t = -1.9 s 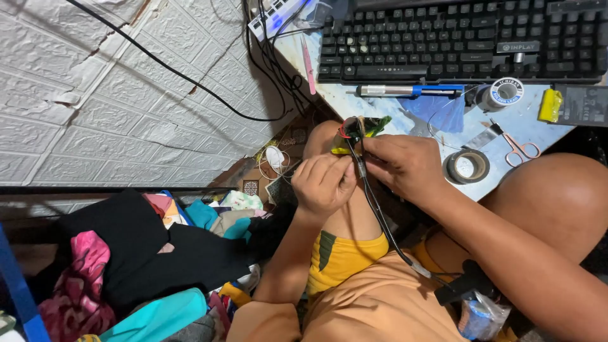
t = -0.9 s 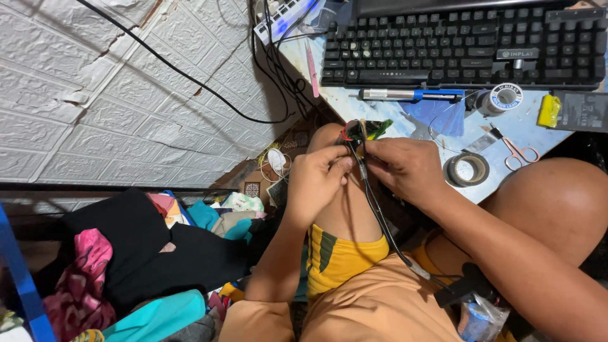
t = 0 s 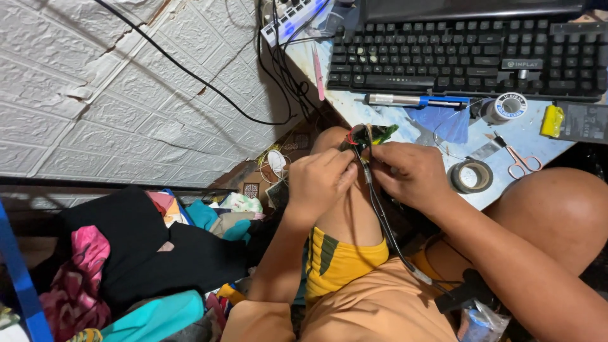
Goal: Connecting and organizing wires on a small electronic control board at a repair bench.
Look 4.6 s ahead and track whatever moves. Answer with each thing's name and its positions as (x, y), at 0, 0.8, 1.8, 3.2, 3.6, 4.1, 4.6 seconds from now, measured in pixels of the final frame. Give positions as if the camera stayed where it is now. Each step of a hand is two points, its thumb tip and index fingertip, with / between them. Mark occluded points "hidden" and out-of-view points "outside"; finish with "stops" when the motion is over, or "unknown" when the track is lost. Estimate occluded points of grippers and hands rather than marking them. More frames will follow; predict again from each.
left hand: (356, 166)/(354, 155) (350, 166)/(353, 157) (355, 165)/(353, 159) (341, 165)/(352, 159) (340, 167)/(353, 163) (357, 166)/(354, 168) (358, 166)/(363, 168)

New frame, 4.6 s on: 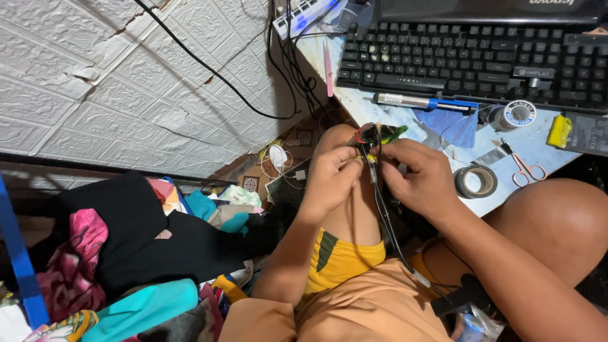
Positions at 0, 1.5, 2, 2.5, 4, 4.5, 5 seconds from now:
left hand: (364, 165)/(368, 167) (362, 163)/(362, 158) (363, 170)/(365, 160) (352, 152)/(356, 153) (357, 157)/(368, 164) (363, 157)/(366, 150) (370, 165)/(369, 152)
right hand: (383, 157)/(373, 149) (378, 163)/(374, 147) (378, 163)/(374, 147) (376, 162)/(375, 148) (387, 164)/(382, 161) stops

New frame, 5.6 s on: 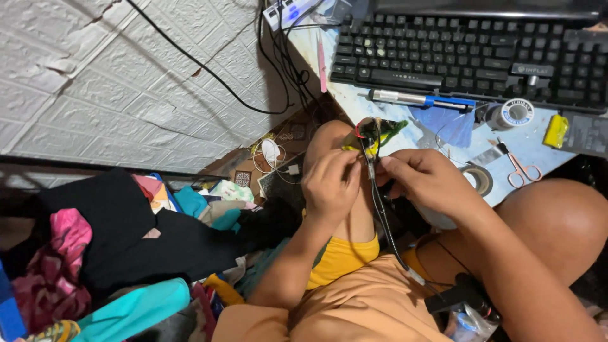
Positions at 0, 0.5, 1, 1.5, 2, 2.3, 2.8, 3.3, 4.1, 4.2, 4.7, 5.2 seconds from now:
left hand: (359, 159)/(357, 152) (356, 150)/(363, 171) (357, 143)/(355, 167) (360, 144)/(357, 168) (358, 141)/(353, 168) (357, 146)/(353, 165) (355, 159)/(359, 160) (361, 163)/(363, 153) (359, 157)/(364, 152) (358, 151)/(364, 150) (359, 154)/(362, 152) (356, 153)/(359, 153)
right hand: (383, 161)/(376, 177) (381, 156)/(375, 174) (376, 158)/(374, 179) (380, 160)/(376, 181) (376, 168)/(375, 183) (376, 169)/(375, 181) (376, 167)/(374, 178) (376, 167)/(375, 178) (394, 143)/(380, 161) (391, 139)/(381, 154) (385, 144)/(383, 148) (387, 145)/(387, 151)

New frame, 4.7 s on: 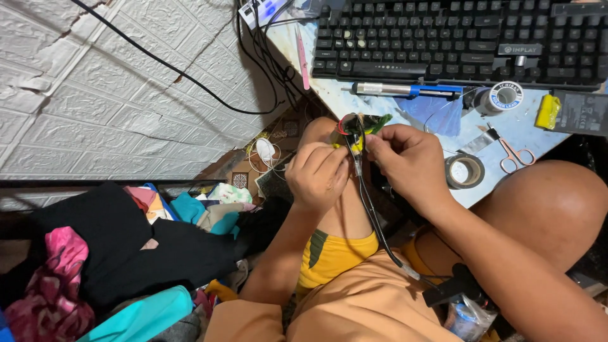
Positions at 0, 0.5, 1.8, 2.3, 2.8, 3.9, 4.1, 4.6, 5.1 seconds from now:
green and yellow taped control board with wires: (357, 127) (357, 129) (356, 130) (355, 130) (355, 131) (360, 129) (360, 130) (360, 130) (374, 125)
left hand: (344, 154)/(347, 151) (341, 153)/(345, 152) (340, 153)/(349, 154) (343, 148)/(343, 150) (346, 150)/(341, 151) (341, 152)/(344, 148) (341, 153)/(345, 148) (346, 158)/(342, 154) (385, 130)/(381, 117)
right hand: (370, 141)/(369, 145) (372, 142)/(374, 147) (370, 143)/(369, 150) (371, 146)/(369, 148) (373, 145)/(373, 151) (378, 150)/(382, 159) (382, 150)/(384, 159) (402, 148)/(398, 157) (408, 132)/(402, 144)

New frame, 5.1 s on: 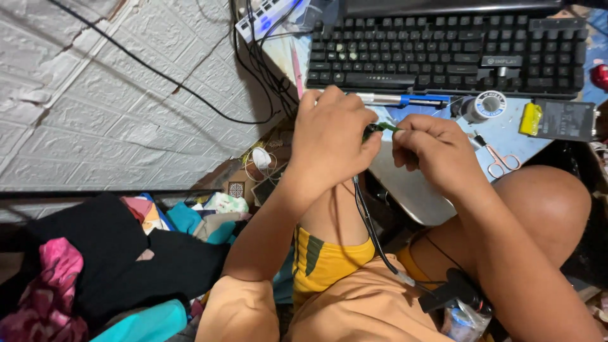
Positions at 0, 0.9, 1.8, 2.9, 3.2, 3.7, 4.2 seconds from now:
right hand: (399, 137)/(393, 149) (397, 105)/(390, 111) (397, 150)/(393, 159) (396, 123)/(388, 121) (389, 132)/(383, 126) (388, 130)/(381, 124) (383, 131)/(377, 124)

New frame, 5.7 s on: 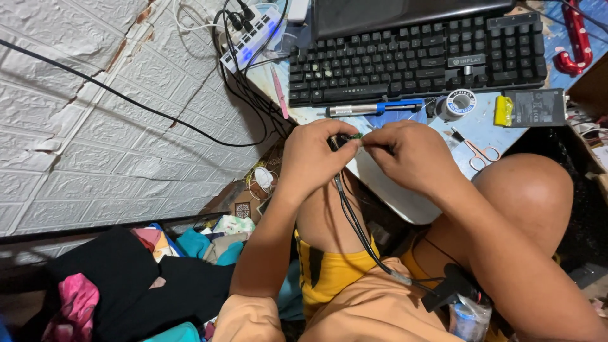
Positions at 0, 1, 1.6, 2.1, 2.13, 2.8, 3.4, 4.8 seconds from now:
right hand: (375, 147)/(360, 144) (360, 123)/(362, 121) (362, 139)/(357, 134) (371, 149)/(372, 160) (369, 148)/(371, 160) (357, 124)/(360, 129) (370, 134)/(378, 150) (382, 169)/(383, 169)

